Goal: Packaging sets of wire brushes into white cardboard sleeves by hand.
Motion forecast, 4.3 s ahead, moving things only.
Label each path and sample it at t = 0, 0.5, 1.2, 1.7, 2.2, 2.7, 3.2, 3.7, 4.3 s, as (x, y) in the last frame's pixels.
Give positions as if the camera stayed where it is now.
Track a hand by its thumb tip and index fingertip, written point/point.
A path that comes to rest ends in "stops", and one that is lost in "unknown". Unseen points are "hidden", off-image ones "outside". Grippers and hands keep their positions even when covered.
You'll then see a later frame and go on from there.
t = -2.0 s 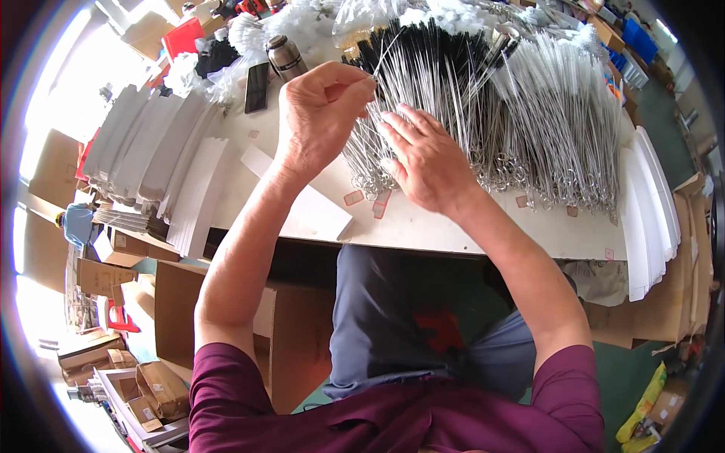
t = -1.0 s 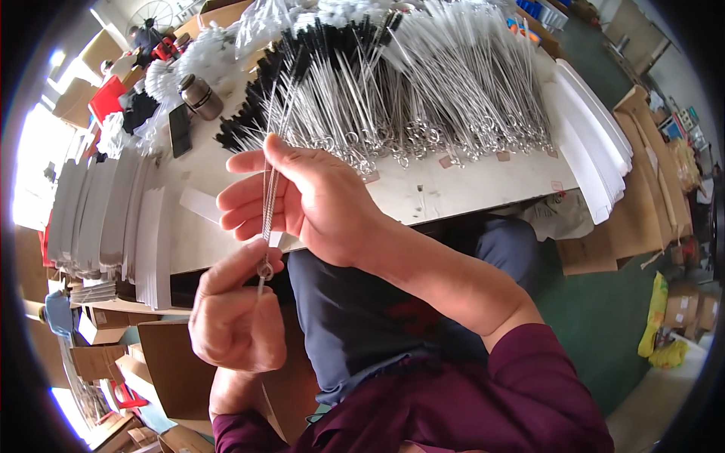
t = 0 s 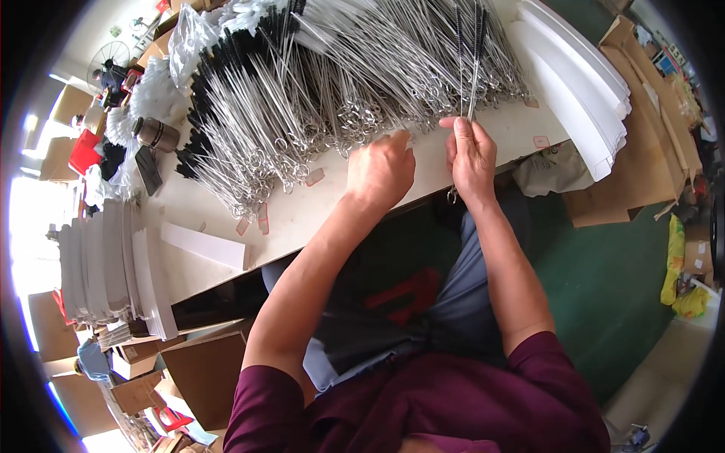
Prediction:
bunch of black-bristled wire brushes: (466, 104) (468, 103) (436, 94) (395, 61) (403, 54) (330, 152) (348, 208) (359, 222) (377, 225)
bunch of white-bristled wire brushes: hidden (349, 86) (341, 52) (360, 45) (248, 121) (339, 211) (339, 219) (357, 224) (377, 227)
left hand: (407, 152)/(404, 137) (399, 147)/(397, 144) (384, 119)/(389, 110) (304, 36)/(311, 28) (108, 24)/(133, 23) (256, 105)/(258, 113) (254, 154)/(252, 160) (288, 251)/(276, 229) (252, 272)/(225, 223)
right hand: (461, 117)/(442, 127) (458, 122)/(439, 129) (429, 108)/(410, 124) (389, 67)/(374, 80) (399, 63)/(382, 81) (344, 173)/(326, 208) (371, 231)/(361, 247) (377, 242)/(369, 246) (388, 239)/(390, 251)

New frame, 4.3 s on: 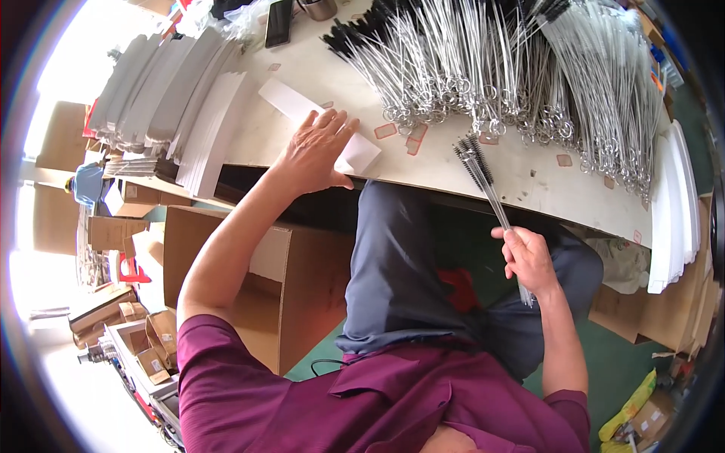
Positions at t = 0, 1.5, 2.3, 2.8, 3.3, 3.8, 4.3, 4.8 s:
bunch of black-bristled wire brushes: (498, 212) (469, 239) (471, 238) (497, 243) (466, 257) (477, 251) stops
bunch of white-bristled wire brushes: (497, 214) (469, 242) (469, 241) (497, 245) (466, 259) (478, 254) stops
white cardboard sleeve: (317, 125) (321, 135) (384, 176) (419, 215) (394, 260) (401, 265) (399, 271) (397, 272)
left hand: (345, 180)/(354, 117) (244, 81)/(271, 74) (324, 110)/(349, 110) (420, 293)/(424, 258) (423, 271)/(436, 236) (437, 269)/(442, 233) (441, 273)/(442, 239) (435, 273)/(438, 238)
right hand: (504, 230)/(492, 241) (494, 267)/(478, 266) (480, 243)/(469, 239) (475, 254)/(480, 251) (478, 254)/(498, 229) (492, 230)/(490, 229) (466, 250)/(466, 232) (471, 249)/(479, 234)

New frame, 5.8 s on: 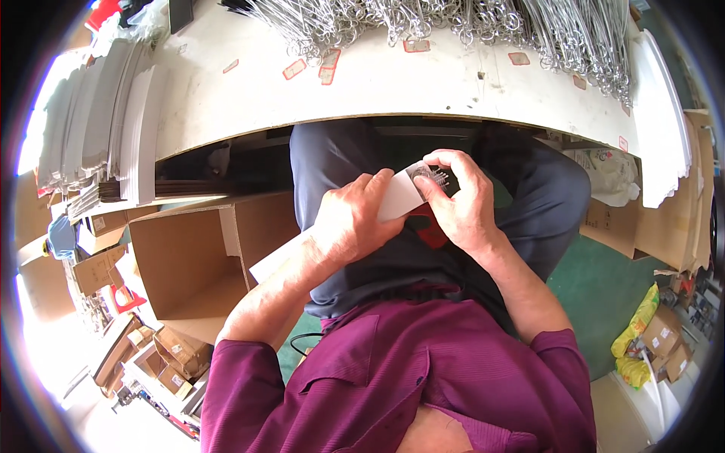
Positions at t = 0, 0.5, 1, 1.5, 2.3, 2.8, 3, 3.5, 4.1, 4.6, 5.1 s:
bunch of black-bristled wire brushes: (432, 178) (421, 174) (412, 176) hidden hidden hidden hidden hidden hidden hidden hidden
bunch of white-bristled wire brushes: (434, 180) (422, 176) (413, 178) hidden hidden hidden hidden hidden hidden hidden hidden
white cardboard sleeve: (340, 221) (340, 217) (345, 216) (347, 221) (350, 224) (347, 223) (346, 222) (346, 225) (332, 224) (199, 184) (143, 124)
left hand: (397, 213)/(390, 176) (394, 210)/(383, 170) (393, 208)/(380, 167) (396, 216)/(391, 164) (401, 213)/(390, 166) (397, 210)/(387, 173) (399, 212)/(388, 173) (402, 213)/(389, 174) (395, 208)/(383, 171) (252, 163)/(244, 153) (160, 109)/(158, 103)
right hand: (421, 181)/(429, 172) (426, 181)/(432, 154) (412, 204)/(419, 171) (411, 199)/(399, 189) (400, 187)/(400, 187) (399, 181)/(404, 186) (404, 175)/(408, 188) (398, 194)/(401, 184) (391, 204)/(393, 174) (427, 113)/(429, 98) (442, 97)/(445, 96)

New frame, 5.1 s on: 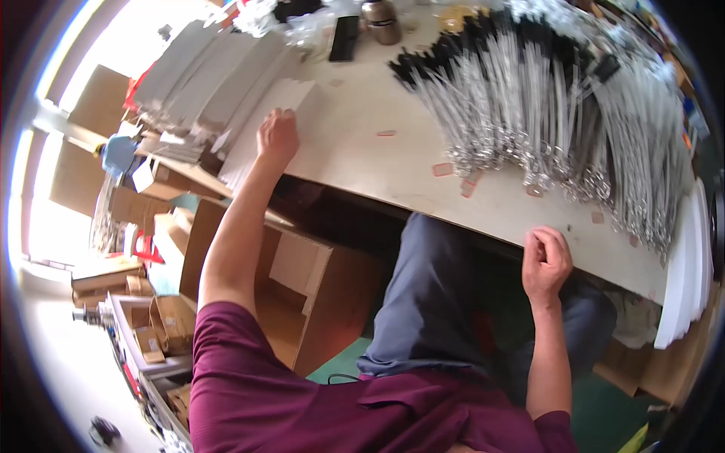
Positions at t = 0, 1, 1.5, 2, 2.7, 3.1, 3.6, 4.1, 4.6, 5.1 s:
white cardboard sleeve: (275, 134) (296, 145) stops
white cardboard sleeve: hidden (678, 258) (610, 201) (509, 254) (483, 247) (474, 247) (483, 249) (499, 249) (507, 237) (517, 222)
left hand: (286, 126)/(285, 119) (399, 159)/(399, 152) (426, 189)/(434, 180) (521, 284)/(553, 246) (506, 267)/(531, 236) (504, 272)/(530, 241) (511, 273)/(535, 240) (501, 270)/(526, 236) (496, 253)/(517, 212) (506, 237)/(513, 201)
right hand: (531, 232)/(533, 232) (660, 312)/(675, 304) (621, 302)/(650, 278) (545, 296)/(557, 262) (546, 279)/(564, 263) (544, 279)/(542, 267) (543, 288)/(566, 258) (539, 285)/(557, 250) (540, 266)/(556, 230) (548, 247)/(553, 220)

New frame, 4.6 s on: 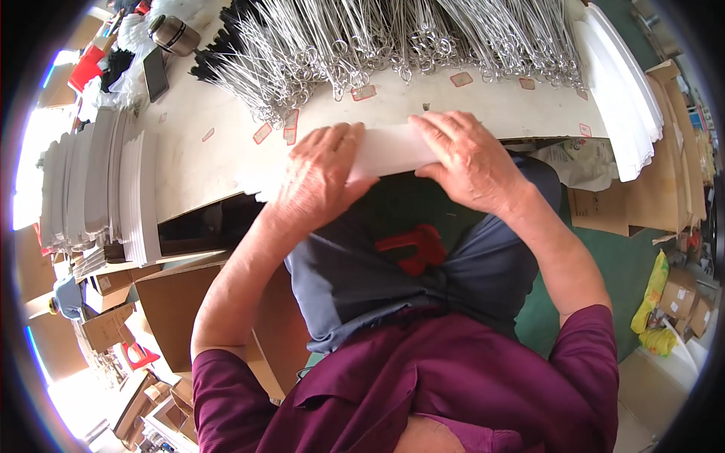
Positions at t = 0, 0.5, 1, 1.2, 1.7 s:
white cardboard sleeve: (365, 155) (374, 133) (374, 137) (373, 139) (337, 221)
left hand: (365, 177)/(359, 125) (372, 154)/(358, 115) (353, 174)/(331, 121) (315, 182)/(286, 134) (390, 218)/(373, 178)
right hand: (424, 164)/(418, 118) (426, 140)/(414, 109) (417, 151)/(413, 107) (441, 149)/(451, 101) (407, 199)/(390, 175)

